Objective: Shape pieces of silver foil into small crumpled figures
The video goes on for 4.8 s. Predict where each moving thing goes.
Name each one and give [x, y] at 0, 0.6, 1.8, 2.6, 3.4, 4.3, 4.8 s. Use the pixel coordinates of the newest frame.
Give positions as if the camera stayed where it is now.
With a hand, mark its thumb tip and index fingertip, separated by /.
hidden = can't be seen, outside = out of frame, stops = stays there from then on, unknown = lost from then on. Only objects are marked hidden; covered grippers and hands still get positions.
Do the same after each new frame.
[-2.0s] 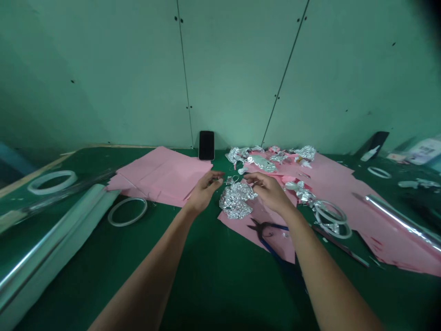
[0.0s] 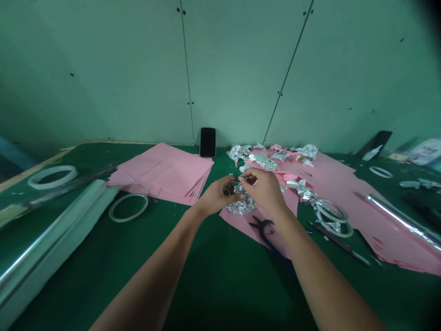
left hand: [244, 197]/[242, 185] [239, 183]/[240, 179] [244, 198]/[246, 187] [237, 179]/[240, 176] [219, 175]/[222, 177] [192, 245]/[198, 241] [55, 267]/[51, 247]
right hand: [241, 178]/[239, 180] [254, 173]/[249, 174] [246, 185]/[243, 184] [259, 168]/[251, 169] [288, 162]/[284, 157] [330, 192]/[326, 186] [276, 229]/[266, 221]

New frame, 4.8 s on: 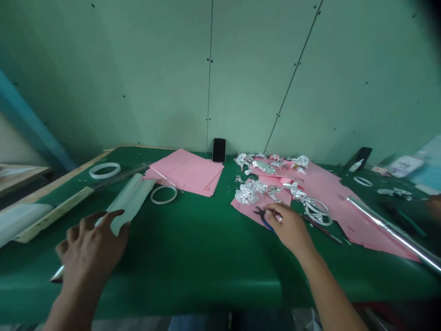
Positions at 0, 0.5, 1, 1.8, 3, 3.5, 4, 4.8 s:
silver foil roll with loose end: [110, 211] [110, 211] [110, 211] [110, 211] [110, 211] [119, 219] [126, 240] [141, 236]
small silver foil scrap: [274, 192] [275, 194] [241, 221] [225, 230] [277, 201] [283, 206] stops
left hand: [131, 222]/[125, 212] [219, 226]/[224, 222] [229, 232]/[228, 223] [225, 227]/[219, 234] [160, 216]/[162, 210] [118, 232]/[117, 221] [134, 254]/[144, 253] [132, 258]/[143, 238]
right hand: [274, 208]/[267, 205] [277, 191]/[276, 192] [246, 217]/[245, 217] [233, 227]/[230, 222] [279, 210]/[270, 205] [153, 250]/[167, 230] [171, 257]/[176, 259] [167, 309]/[169, 268]

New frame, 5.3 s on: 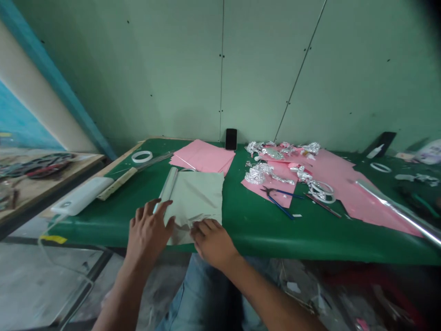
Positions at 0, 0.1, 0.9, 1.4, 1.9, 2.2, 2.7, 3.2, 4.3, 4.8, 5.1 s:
silver foil roll with loose end: [165, 194] [161, 199] [161, 199] [161, 199] [161, 199] [161, 199] [165, 194] [166, 194] [145, 188] stops
torn silver foil sheet: hidden hidden hidden hidden hidden hidden hidden [214, 205] [233, 217] [242, 224] [224, 212]
left hand: [171, 214]/[170, 201] [175, 223]/[178, 210] [181, 239]/[185, 240] [182, 240]/[186, 242] [181, 239]/[184, 242] [168, 229]/[173, 220] [175, 207]/[173, 195] [175, 207]/[173, 195] [153, 196]/[150, 182] [230, 212]/[235, 205] [233, 215]/[234, 214]
right hand: [195, 243]/[190, 231] [197, 237]/[194, 233] [192, 238]/[193, 240] [191, 238]/[191, 239] [194, 235]/[192, 235] [200, 225]/[197, 215] [186, 242]/[189, 215] [193, 245]/[193, 218] [221, 261]/[214, 225] [242, 210]/[229, 202] [251, 217]/[244, 216]

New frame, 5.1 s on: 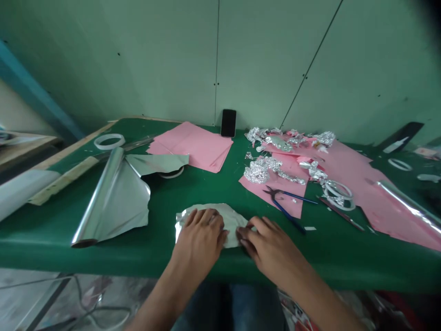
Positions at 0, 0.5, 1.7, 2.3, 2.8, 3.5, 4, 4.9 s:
torn silver foil sheet: [212, 224] [208, 231] [213, 233] [211, 230] [217, 217] [217, 217] [217, 217] [221, 216]
left hand: [225, 231]/[226, 228] [235, 241]/[236, 217] [239, 240]/[238, 216] [238, 242]/[240, 214] [228, 224]/[238, 203] [232, 227]/[239, 210] unknown
right hand: [249, 235]/[240, 231] [239, 267]/[236, 227] [242, 217]/[250, 223] [250, 219]/[255, 229] [267, 205]/[261, 206] [256, 204]/[264, 223] [232, 251]/[231, 208] [273, 182]/[269, 174]

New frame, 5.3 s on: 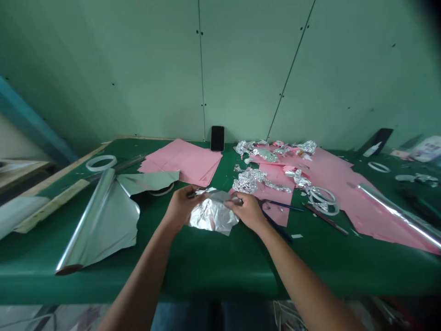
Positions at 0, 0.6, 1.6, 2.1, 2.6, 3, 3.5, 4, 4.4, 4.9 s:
torn silver foil sheet: [213, 212] [218, 214] [218, 214] [217, 214] [222, 217] [218, 185] [227, 176] [220, 169] [210, 169] [210, 175]
left hand: [210, 197]/[204, 193] [204, 195]/[202, 193] [208, 197]/[204, 191] [211, 202]/[208, 198] [230, 200]/[233, 191] [225, 167]/[226, 166] [236, 164]/[240, 165] [240, 166]/[241, 166] [241, 167]/[244, 168] [243, 170]/[246, 169]
right hand: [225, 203]/[226, 204] [236, 200]/[232, 198] [234, 200]/[229, 198] [234, 200]/[233, 197] [235, 196]/[232, 196] [253, 158]/[249, 158] [248, 168]/[243, 161] [247, 167]/[243, 164] [250, 168]/[246, 164] [250, 171]/[246, 169]

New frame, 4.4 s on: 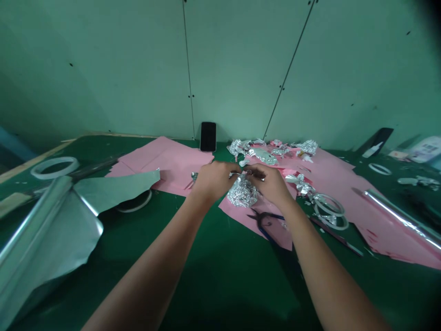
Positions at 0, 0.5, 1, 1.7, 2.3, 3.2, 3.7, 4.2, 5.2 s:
torn silver foil sheet: [196, 178] [196, 185] [197, 187] [218, 176] [236, 167] [226, 150] [226, 148] [216, 153] [217, 159]
left hand: [236, 174]/[239, 175] [238, 178]/[242, 177] [240, 178]/[242, 177] [243, 181]/[245, 169] [222, 161]/[221, 146] [247, 176]/[245, 166] [243, 176]/[242, 170] unknown
right hand: [247, 175]/[242, 170] [247, 179]/[241, 177] [248, 177]/[240, 171] [246, 178]/[246, 178] [258, 167]/[257, 173] [252, 168]/[251, 173] [252, 168]/[250, 173] [243, 174]/[240, 176] [245, 175]/[242, 177]

